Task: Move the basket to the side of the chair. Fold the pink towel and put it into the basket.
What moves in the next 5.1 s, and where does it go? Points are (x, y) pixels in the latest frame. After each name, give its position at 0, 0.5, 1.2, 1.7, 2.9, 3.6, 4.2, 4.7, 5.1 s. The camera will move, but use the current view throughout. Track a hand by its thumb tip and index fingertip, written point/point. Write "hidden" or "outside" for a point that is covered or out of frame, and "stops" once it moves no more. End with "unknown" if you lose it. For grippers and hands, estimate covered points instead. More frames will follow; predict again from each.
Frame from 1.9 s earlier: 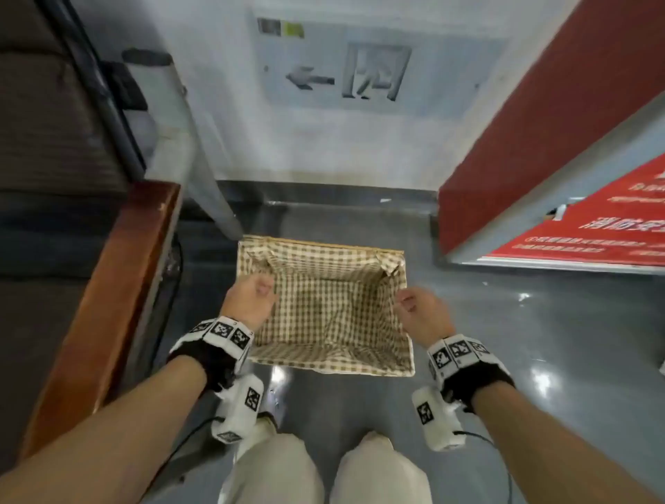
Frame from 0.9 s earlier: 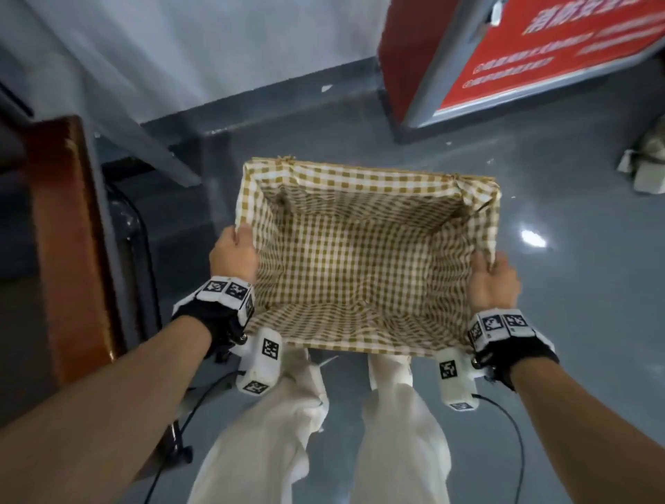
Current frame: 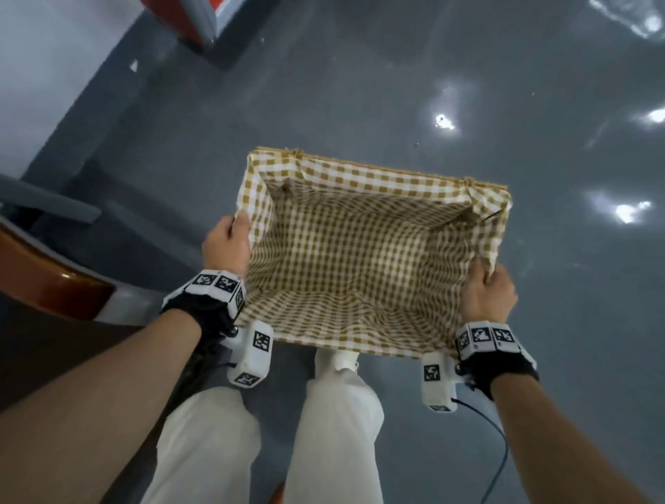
basket with checkered lining: (366, 254) (292, 414) (321, 441) (302, 432) outside hidden hidden hidden hidden
left hand: (241, 211)/(248, 237) (180, 316)/(175, 341) (248, 359)/(245, 370) (251, 362)/(253, 366) outside outside outside outside outside
right hand: (484, 259)/(475, 272) (456, 441)/(443, 453) (422, 477)/(415, 476) (385, 455)/(383, 451) outside outside outside outside outside

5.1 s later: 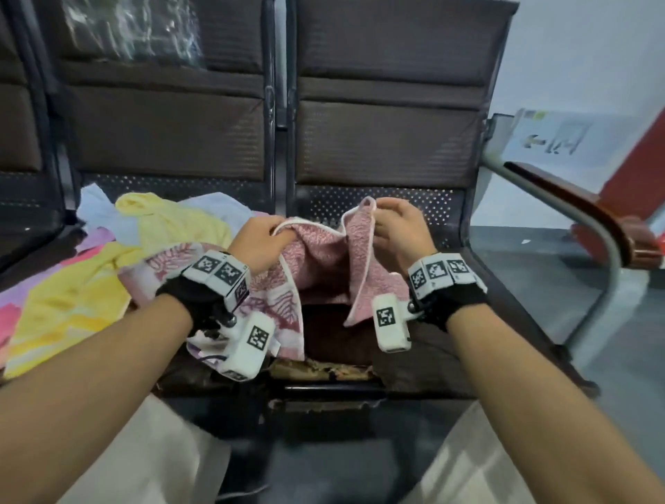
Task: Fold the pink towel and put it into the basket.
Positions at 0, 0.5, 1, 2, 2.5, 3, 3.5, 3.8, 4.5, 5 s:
pink speckled towel: (312, 270) (300, 279) (294, 295) (316, 264) (320, 280) (308, 284) (276, 300) (273, 311) (286, 307) (285, 306)
left hand: (292, 228)/(293, 236) (308, 242)/(307, 246) (317, 292)/(319, 287) (305, 206)/(307, 189) (312, 226)/(316, 220) (292, 232)/(304, 224) (210, 225)/(231, 225) (202, 245)/(223, 240) (180, 212)/(197, 206) (167, 217)/(187, 216)
right hand: (368, 213)/(370, 209) (348, 295)/(359, 299) (328, 316)/(340, 310) (356, 187)/(368, 206) (314, 237)/(325, 235) (308, 256)/(321, 254) (344, 293)/(355, 298) (357, 253)/(354, 256) (380, 304)/(410, 308) (376, 302)/(370, 307)

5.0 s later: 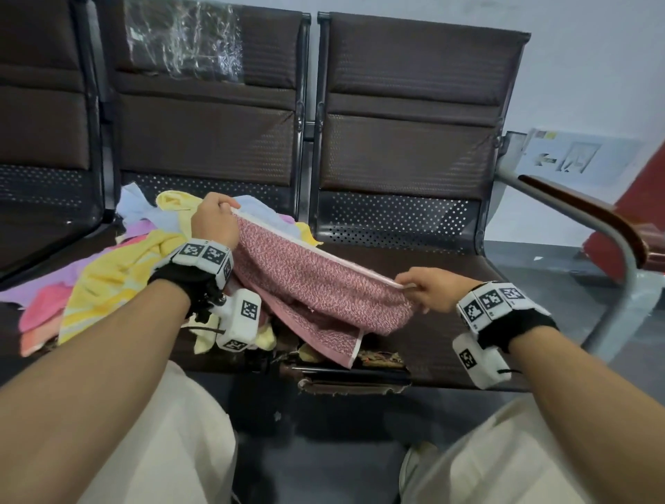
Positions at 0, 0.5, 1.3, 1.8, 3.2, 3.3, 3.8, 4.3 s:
pink speckled towel: (322, 286) (324, 280) (345, 270) (367, 204) (347, 280) (350, 282) (359, 289) (357, 296)
left hand: (217, 204)/(233, 205) (212, 207)/(226, 208) (252, 198)/(265, 198) (214, 52)/(234, 46) (262, 207)/(270, 207) (267, 211)/(276, 211) (348, 226)/(352, 222) (350, 230)/(359, 230)
right hand: (402, 292)/(396, 297) (405, 253)/(408, 251) (436, 203)/(435, 208) (530, 56)/(529, 84) (436, 215)/(437, 216) (441, 210)/(441, 213) (359, 224)/(359, 230) (345, 242)/(364, 235)

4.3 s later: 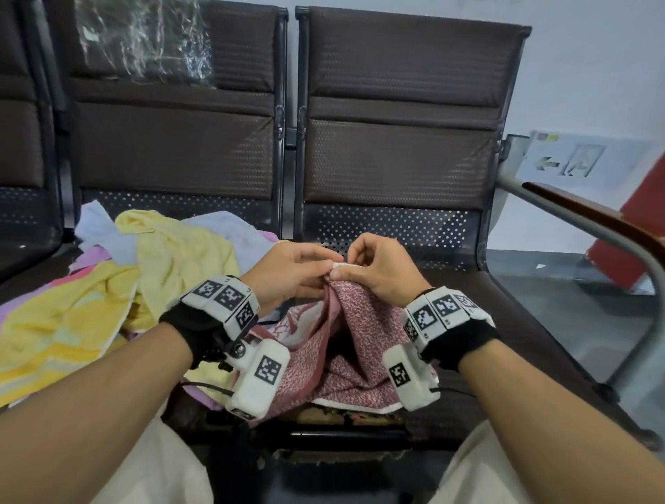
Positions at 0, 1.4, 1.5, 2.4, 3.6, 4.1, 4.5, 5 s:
pink speckled towel: (343, 343) hidden hidden (373, 225) (372, 340) (371, 343) (376, 350) (370, 328)
left hand: (332, 262)/(344, 261) (283, 61)/(261, 110) (279, 48)/(253, 98) (314, 193)/(333, 195) (337, 301)/(339, 285) (363, 386)/(356, 344) (335, 358)/(347, 341) (334, 316)/(333, 315)
right hand: (328, 275)/(350, 266) (404, 77)/(418, 70) (417, 33)/(443, 27) (420, 214)/(430, 209) (404, 326)/(415, 305) (412, 385)/(393, 358) (409, 396)/(404, 361) (398, 322)/(408, 323)

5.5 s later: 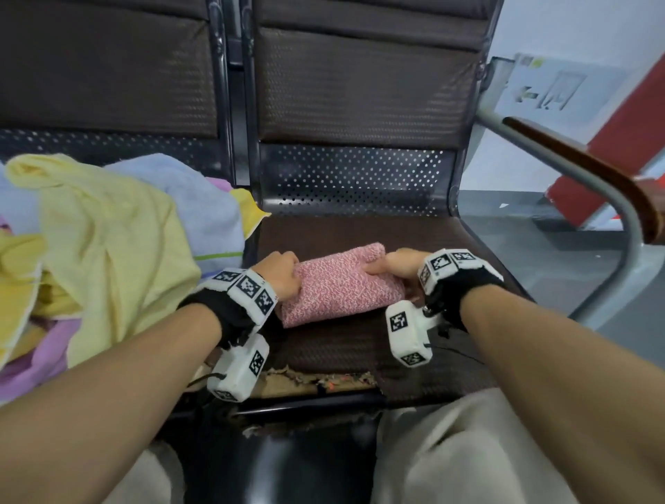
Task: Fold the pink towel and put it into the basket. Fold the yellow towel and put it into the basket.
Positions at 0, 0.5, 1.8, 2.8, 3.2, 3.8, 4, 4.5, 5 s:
pink speckled towel: (338, 284) (523, 362) outside outside hidden hidden hidden hidden hidden
pale yellow towel: (109, 249) (109, 249) (109, 249) (109, 249) (109, 249) (89, 280) (94, 287) (272, 310) (301, 289)
left hand: (302, 275)/(296, 259) (436, 292)/(413, 178) outside/(523, 501) (446, 260)/(443, 256) (117, 239)/(119, 216) (119, 237)/(80, 177) (141, 231)/(143, 188) (229, 209)/(226, 228) (320, 209)/(319, 217)
right hand: (360, 267)/(376, 268) (465, 238)/(471, 196) (550, 502)/(552, 486) (473, 281)/(464, 275) (188, 242)/(188, 239) (142, 224)/(148, 223) (171, 193)/(162, 198) (380, 159)/(366, 159) (350, 199)/(343, 191)

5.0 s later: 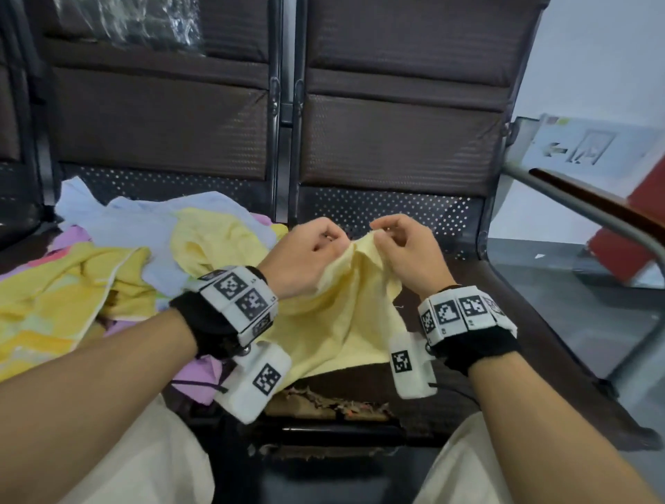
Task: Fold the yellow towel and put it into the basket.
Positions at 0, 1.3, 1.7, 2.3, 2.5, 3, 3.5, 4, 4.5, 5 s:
pale yellow towel: (327, 307) (301, 314) (372, 304) (316, 311) (314, 310) (329, 316) (355, 315) (342, 305) (339, 313) (349, 321)
left hand: (349, 237)/(347, 244) (320, 247)/(305, 251) (289, 248)/(271, 273) (319, 246)/(322, 246) (307, 262)/(323, 244) (319, 286)/(321, 277) (350, 272)/(347, 284) (309, 197)/(311, 204) (320, 231)/(323, 228) (349, 239)/(353, 247)
right hand: (377, 232)/(371, 224) (353, 230)/(347, 245) (468, 181)/(437, 184) (334, 260)/(330, 247) (316, 264)/(318, 261) (355, 234)/(359, 243) (375, 225)/(377, 239) (387, 216)/(381, 214) (364, 231)/(370, 243) (348, 243)/(358, 257)

